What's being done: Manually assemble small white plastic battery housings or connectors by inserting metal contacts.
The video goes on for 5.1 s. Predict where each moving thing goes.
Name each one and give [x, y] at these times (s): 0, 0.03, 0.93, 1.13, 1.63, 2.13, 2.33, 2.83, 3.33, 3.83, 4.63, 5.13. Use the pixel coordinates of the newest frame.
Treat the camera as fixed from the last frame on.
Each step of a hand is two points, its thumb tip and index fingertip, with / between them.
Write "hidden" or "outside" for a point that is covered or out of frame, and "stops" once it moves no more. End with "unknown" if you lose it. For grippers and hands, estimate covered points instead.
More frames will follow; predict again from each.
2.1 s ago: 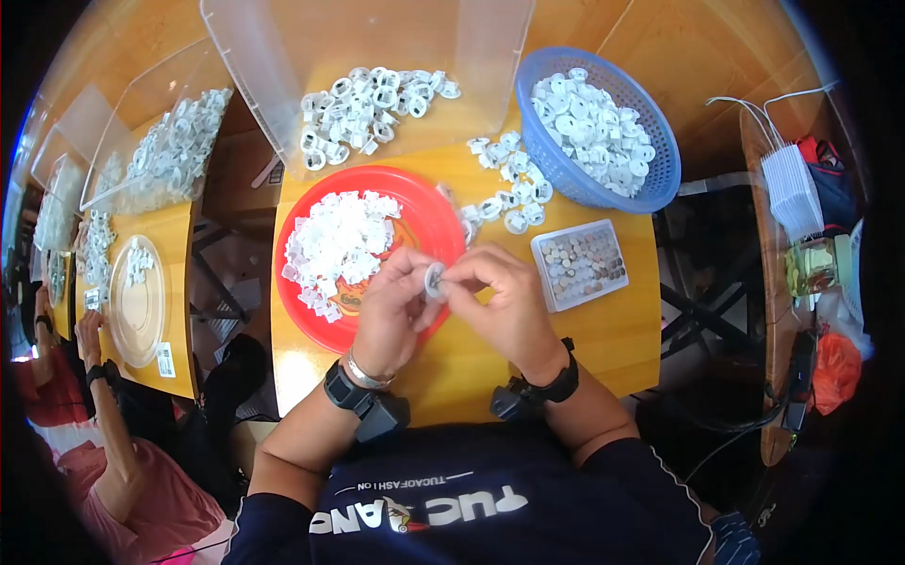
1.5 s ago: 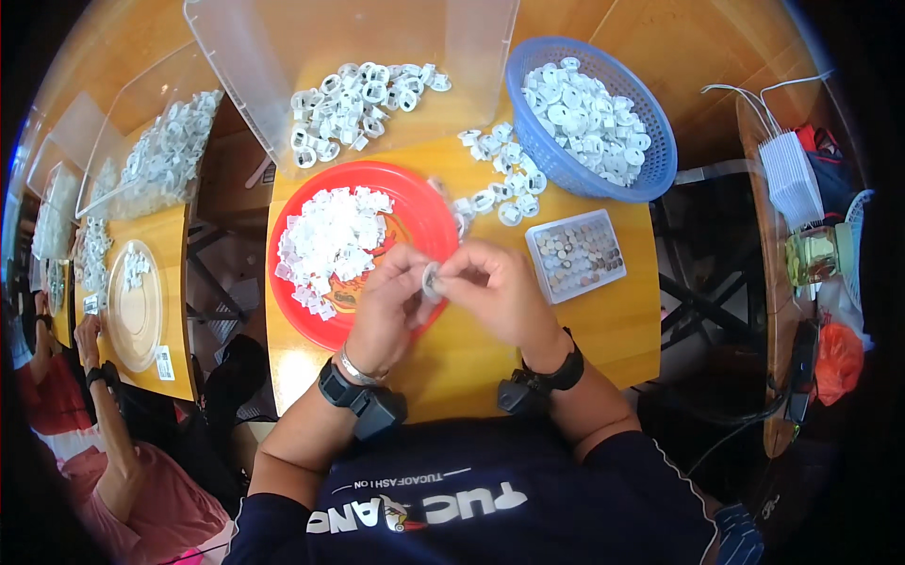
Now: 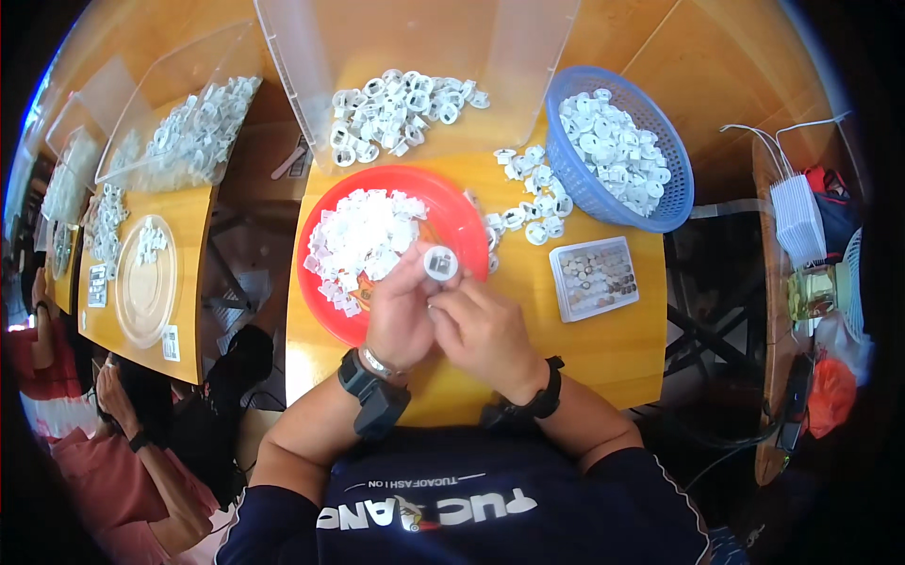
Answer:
round white plastic housing: [440, 263] [440, 262] [454, 275] [454, 276] [455, 280] [454, 281] [453, 278] [454, 282] [460, 285] [458, 284] [451, 280] [450, 279]
left hand: [420, 258]/[437, 254] [420, 258]/[437, 254] [441, 269]/[451, 268] [440, 269]/[447, 268] [442, 270]/[450, 271] [444, 271]/[449, 273] [444, 271]/[448, 272] [445, 273]/[452, 275] [450, 274]/[459, 274] [448, 271]/[455, 273] [441, 272]/[450, 271] [440, 272]/[447, 271]
right hand: [437, 311]/[440, 305] [438, 311]/[440, 305] [473, 282]/[473, 273] [472, 283]/[472, 276] [472, 281]/[474, 279] [471, 285]/[470, 282] [471, 283]/[469, 278] [468, 281]/[471, 276] [467, 281]/[468, 277] [465, 283]/[464, 280] [457, 280]/[458, 266] [460, 284]/[460, 267]

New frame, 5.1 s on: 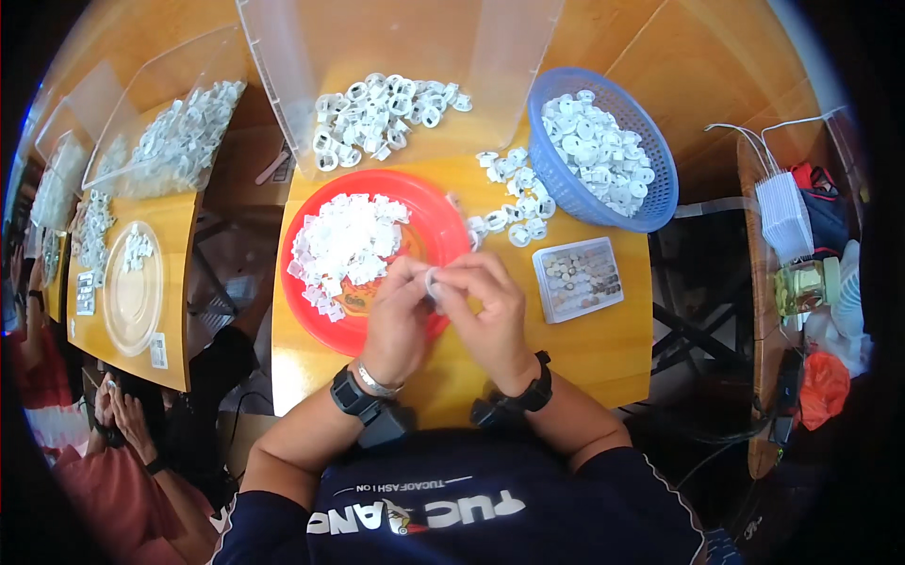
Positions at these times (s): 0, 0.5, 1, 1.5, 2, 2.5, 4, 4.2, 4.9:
round white plastic housing: [431, 282] [422, 282] [353, 239] [374, 244] [385, 249] [429, 273] stops
small white plastic cover: hidden hidden [414, 291] [413, 294] [430, 259] [438, 262] [441, 273] [438, 278] [438, 280]
left hand: [421, 276]/[429, 275] [408, 270]/[416, 272] [335, 238]/[348, 234] [357, 242]/[369, 240] [369, 245]/[381, 246] [416, 263]/[425, 264] stops
right hand: [441, 288]/[441, 270] [427, 298]/[432, 283] [420, 298]/[423, 283] [417, 299]/[425, 295] [440, 267]/[441, 266] [452, 263]/[443, 262] [456, 270]/[453, 265] [450, 275]/[446, 272] [451, 273]/[449, 272]

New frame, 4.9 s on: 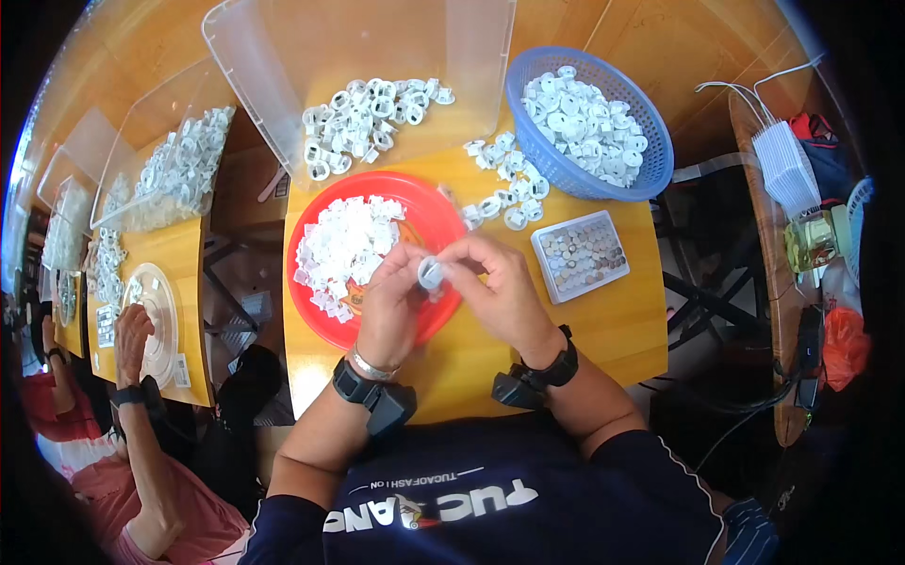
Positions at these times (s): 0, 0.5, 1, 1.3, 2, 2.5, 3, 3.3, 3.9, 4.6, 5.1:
round white plastic housing: [430, 273] [431, 275] [435, 274] [442, 265] [435, 265] [435, 261] [471, 232] hidden hidden hidden hidden
round white plastic housing: [489, 206] [489, 206] [489, 206] [489, 206] [489, 206] [489, 206] [489, 206] [489, 206] [460, 225] [420, 252] [417, 257]
left hand: [417, 259]/[427, 261] [418, 262]/[429, 263] [421, 260]/[434, 254] [425, 264]/[440, 251] [434, 272]/[440, 256] [431, 270]/[439, 252] [407, 260]/[418, 242] [405, 257]/[416, 243] [399, 250]/[410, 239] stops
right hand: [448, 264]/[446, 263] [444, 270]/[443, 267] [445, 270]/[446, 254] [454, 263]/[453, 246] [448, 272]/[450, 260] [449, 268]/[446, 256] [484, 240]/[485, 229] [608, 167]/[609, 149] [495, 209]/[493, 203] [428, 264]/[424, 238] [424, 274]/[416, 232]

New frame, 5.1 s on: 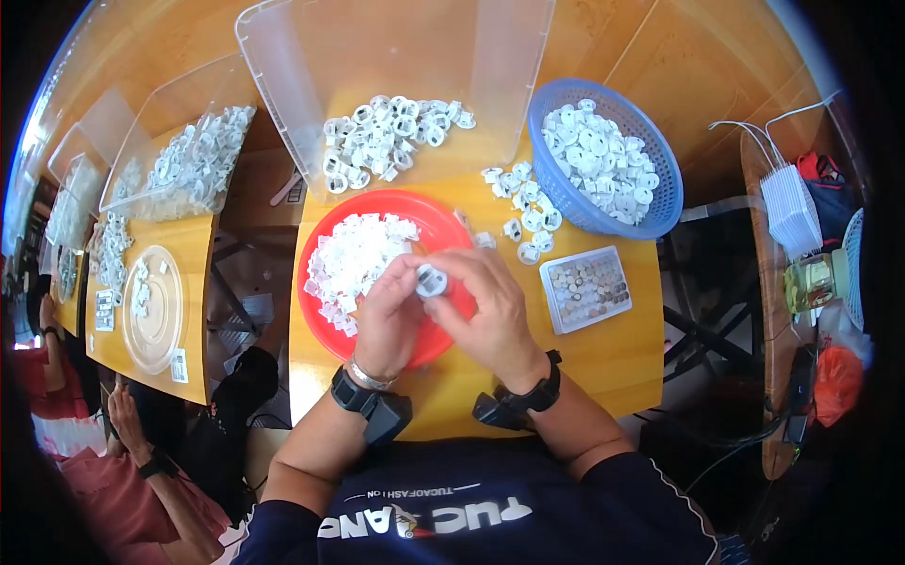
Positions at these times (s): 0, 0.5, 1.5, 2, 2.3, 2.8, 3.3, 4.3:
round white plastic housing: [430, 280] [431, 282] [421, 275] [431, 283] [436, 286] [447, 298] [441, 295] [428, 281]
left hand: [406, 271]/[429, 264] [408, 273]/[423, 269] [400, 272]/[416, 264] [408, 278]/[424, 271] [413, 279]/[429, 274] [435, 288]/[442, 285] [433, 287]/[441, 285] [412, 277]/[424, 274]
right hand: [436, 298]/[433, 257] [439, 302]/[431, 261] [562, 283]/[559, 278] [566, 281]/[568, 280] [475, 292]/[480, 288] [464, 292]/[471, 291] [460, 300]/[460, 295] [580, 299]/[579, 294]

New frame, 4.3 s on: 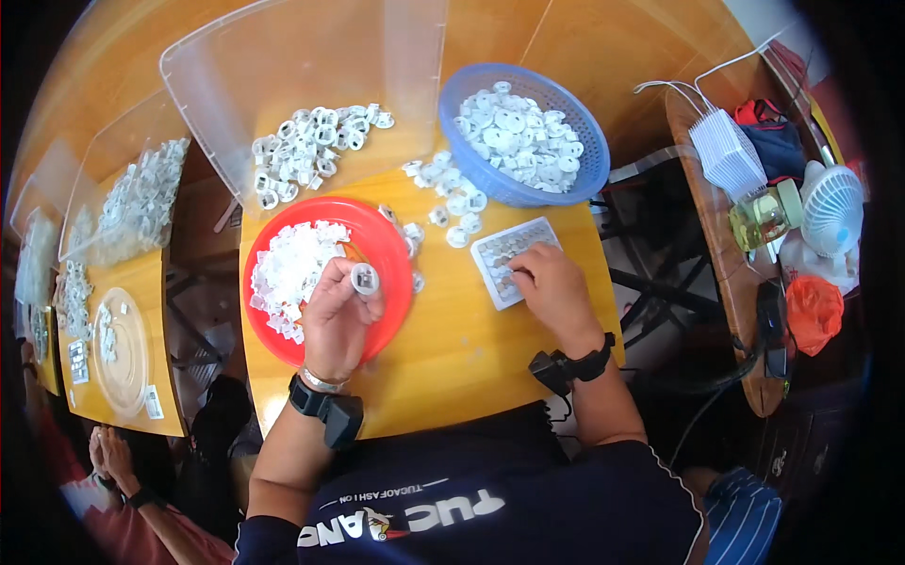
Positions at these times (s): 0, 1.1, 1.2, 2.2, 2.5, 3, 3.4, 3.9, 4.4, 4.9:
round white plastic housing: [363, 278] [380, 287] [379, 287] [386, 290] [385, 291] [386, 292] [377, 287] [380, 291] [377, 298] [368, 285]
left hand: [346, 276]/[357, 271] [361, 283]/[373, 281] [361, 282]/[374, 281] [373, 286]/[380, 283] [371, 286]/[379, 284] [372, 286]/[381, 283] [362, 282]/[373, 282] [368, 285]/[380, 287] [366, 287]/[377, 286] [353, 284]/[360, 282]
right hand: [519, 274]/[519, 269] [398, 282]/[398, 273] [396, 283]/[396, 274] [394, 284]/[394, 282] [391, 285]/[391, 280] [394, 287]/[389, 280] [384, 287]/[378, 276] [382, 283]/[373, 280] [383, 283]/[378, 283] [373, 295]/[369, 276]

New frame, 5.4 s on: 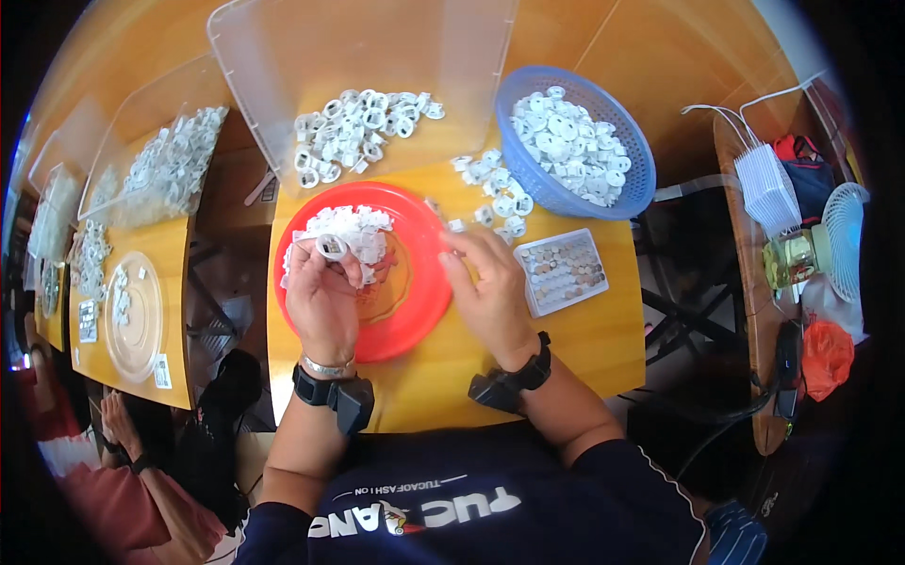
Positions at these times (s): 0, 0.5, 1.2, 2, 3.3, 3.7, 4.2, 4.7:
round white plastic housing: [331, 247] [319, 247] [340, 247] [331, 233] [226, 422] [224, 422] [230, 412] [234, 412]
round red plastic plate: [365, 271] [405, 276] stops
left hand: [319, 250]/[330, 249] [304, 250]/[314, 246] [320, 249]/[330, 248] [310, 238]/[326, 235] [218, 437]/[221, 425] [217, 432]/[221, 419] [222, 416]/[227, 410] [221, 424]/[233, 404]
right hand: [442, 262]/[441, 244] [431, 279]/[434, 261] [412, 286]/[416, 282] [399, 376]/[398, 371] unknown

